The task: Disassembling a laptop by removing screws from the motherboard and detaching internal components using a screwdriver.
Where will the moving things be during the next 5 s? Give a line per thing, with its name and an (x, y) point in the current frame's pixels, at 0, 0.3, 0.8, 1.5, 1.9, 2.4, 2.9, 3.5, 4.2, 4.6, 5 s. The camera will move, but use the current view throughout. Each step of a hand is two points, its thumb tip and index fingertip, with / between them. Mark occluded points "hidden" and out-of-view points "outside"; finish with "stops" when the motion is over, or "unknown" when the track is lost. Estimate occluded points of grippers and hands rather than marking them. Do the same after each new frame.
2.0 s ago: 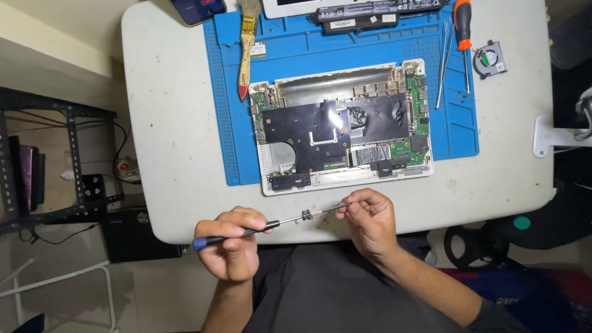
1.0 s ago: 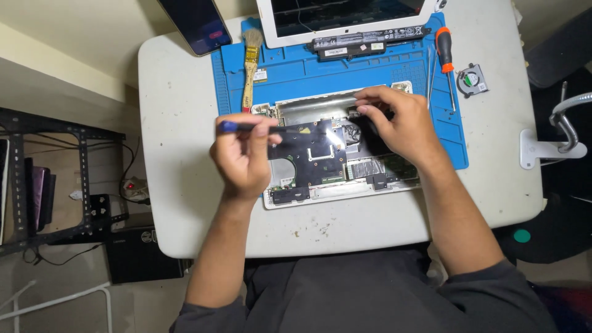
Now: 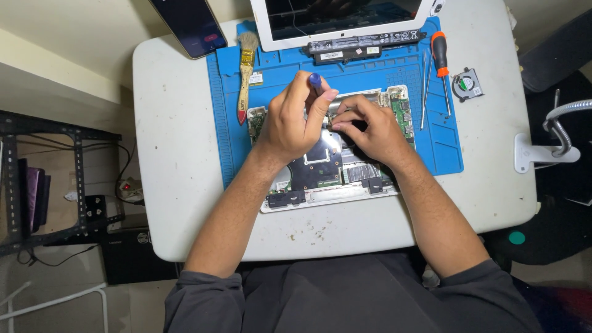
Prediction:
blue-capped precision screwdriver: (321, 96) (332, 100) hidden hidden hidden hidden hidden (227, 122) (194, 128) (216, 129) (240, 136)
black metal heatsink plate: (313, 164) (313, 164) (313, 164) (313, 164) (313, 164) (313, 164) (313, 164) (294, 157) (340, 70) (349, 67) (353, 70)
left hand: (335, 90)/(327, 93) (343, 100)/(343, 96) (349, 112)/(357, 93) (364, 115)/(373, 102) (362, 114)/(369, 90) (356, 103)/(366, 83) (360, 106)/(369, 87) (199, 115)/(165, 111) (151, 128)/(129, 126) (179, 126)/(158, 124) (215, 127)/(195, 123)
right hand: (333, 126)/(335, 113) (338, 123)/(338, 110) (339, 116)/(336, 118) (347, 108)/(360, 111) (342, 110)/(351, 115) (342, 107)/(350, 114) (350, 101)/(349, 113) (329, 165)/(335, 133) (379, 84)/(391, 67) (366, 86)/(371, 78) (285, 142)/(280, 132)

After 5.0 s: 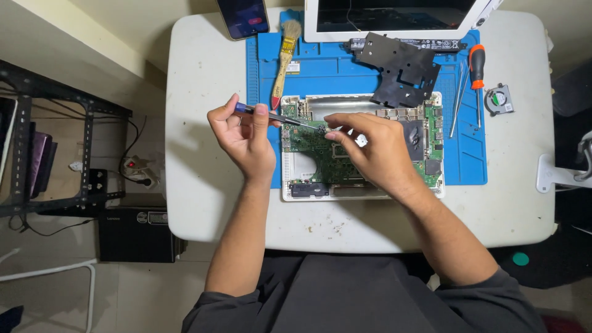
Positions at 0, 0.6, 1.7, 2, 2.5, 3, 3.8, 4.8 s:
blue-capped precision screwdriver: (282, 119) (288, 119) (297, 121) (295, 120) (279, 117) (280, 117) (277, 111) (282, 68)
left hand: (258, 108)/(237, 101) (266, 110)/(244, 103) (278, 105)/(259, 95) (273, 103)/(255, 94) (238, 113)/(214, 108) (239, 115)/(214, 111) (251, 110)/(217, 96) (285, 56)/(276, 37)
right hand: (328, 131)/(325, 120) (334, 124)/(327, 126) (336, 134)/(331, 134) (349, 127)/(344, 136) (357, 117)/(367, 109) (359, 114)/(371, 109) (336, 118)/(355, 104) (291, 102)/(307, 90)

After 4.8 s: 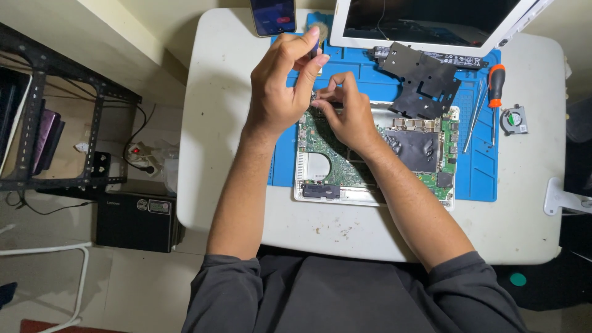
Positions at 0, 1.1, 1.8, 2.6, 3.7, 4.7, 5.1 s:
blue-capped precision screwdriver: (313, 67) hidden hidden (331, 67) (302, 83) (282, 79) (283, 83)
left hand: (321, 55)/(317, 35) (338, 79)/(340, 58) (336, 68)/(330, 56) (335, 69)/(331, 51) (278, 66)/(256, 47) (246, 65)/(218, 50) (243, 73)/(212, 60)
right hand: (313, 102)/(331, 91) (316, 87)/(327, 87) (315, 82)/(334, 85) (318, 84)/(311, 75) (339, 106)/(341, 101) (351, 96)/(363, 87) (346, 100)/(374, 89)

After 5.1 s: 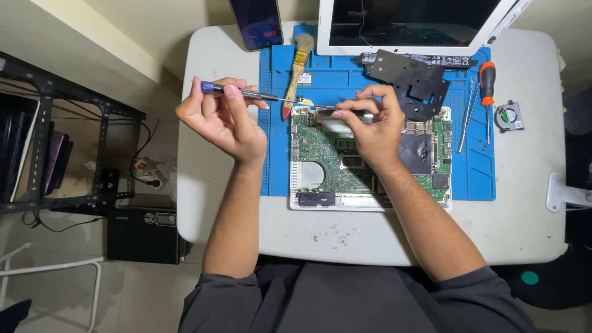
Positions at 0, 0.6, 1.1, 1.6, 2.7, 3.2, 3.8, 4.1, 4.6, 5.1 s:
blue-capped precision screwdriver: (268, 97) (269, 93) (285, 101) (309, 84) (270, 95) (271, 95) (281, 101) (292, 97) (299, 93) (299, 93)
left hand: (228, 91)/(196, 81) (229, 88)/(200, 74) (269, 91)/(251, 74) (312, 84)/(304, 65) (239, 82)/(216, 72) (238, 84)/(215, 74) (263, 91)/(240, 79) (287, 81)/(265, 64) (297, 71)/(279, 54) (298, 74)/(281, 57)
right hand: (333, 109)/(360, 97) (333, 109)/(360, 98) (314, 127)/(330, 106) (313, 126)/(329, 106) (321, 121)/(339, 100) (323, 118)/(333, 106) (318, 124)/(329, 108) (315, 123)/(325, 111) (316, 122)/(330, 109) (314, 122)/(330, 109)

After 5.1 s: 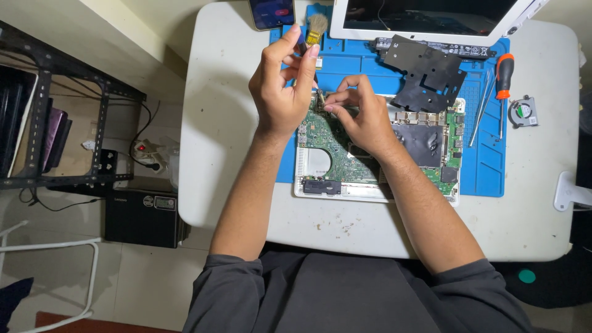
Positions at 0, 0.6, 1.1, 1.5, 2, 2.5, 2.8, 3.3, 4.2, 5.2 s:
blue-capped precision screwdriver: (312, 74) (314, 75) hidden hidden hidden hidden hidden hidden (345, 78) hidden
left hand: (313, 53)/(297, 33) (319, 56)/(303, 36) (345, 89)/(358, 73) (355, 86)/(362, 68) (354, 86)/(366, 69) (361, 85)/(367, 72) (360, 91)/(358, 77) (350, 81)/(346, 72) (350, 84)/(346, 71) (344, 83)/(354, 67)
right hand: (325, 107)/(342, 93) (325, 107)/(342, 94) (338, 101)/(336, 98) (336, 93)/(341, 92) (336, 97)/(342, 96) (337, 95)/(351, 91) (334, 91)/(346, 96) (328, 92)/(344, 81) (336, 90)/(351, 76) (339, 92)/(364, 68)

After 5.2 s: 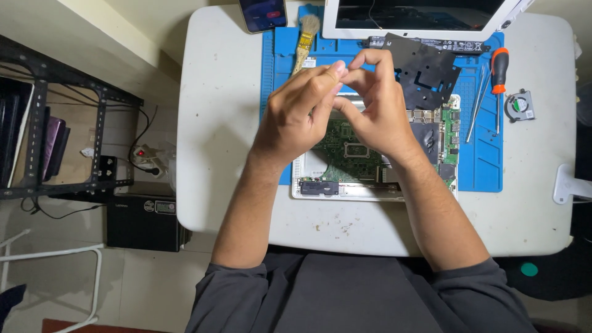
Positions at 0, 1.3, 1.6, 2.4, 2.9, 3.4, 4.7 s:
blue-capped precision screwdriver: hidden (291, 82) (310, 89) (321, 94) (323, 93) (292, 79) (288, 90)
left hand: (334, 86)/(342, 70) (276, 61)/(244, 43) (305, 74)/(275, 51) (313, 78)/(285, 58) (313, 77)/(282, 59) (261, 60)/(230, 52) (269, 80)/(230, 62)
right hand: (329, 95)/(354, 70) (334, 123)/(342, 102) (342, 120)/(344, 107) (352, 117)/(349, 118) (358, 114)/(356, 117) (380, 101)/(391, 98) (350, 117)/(372, 99)

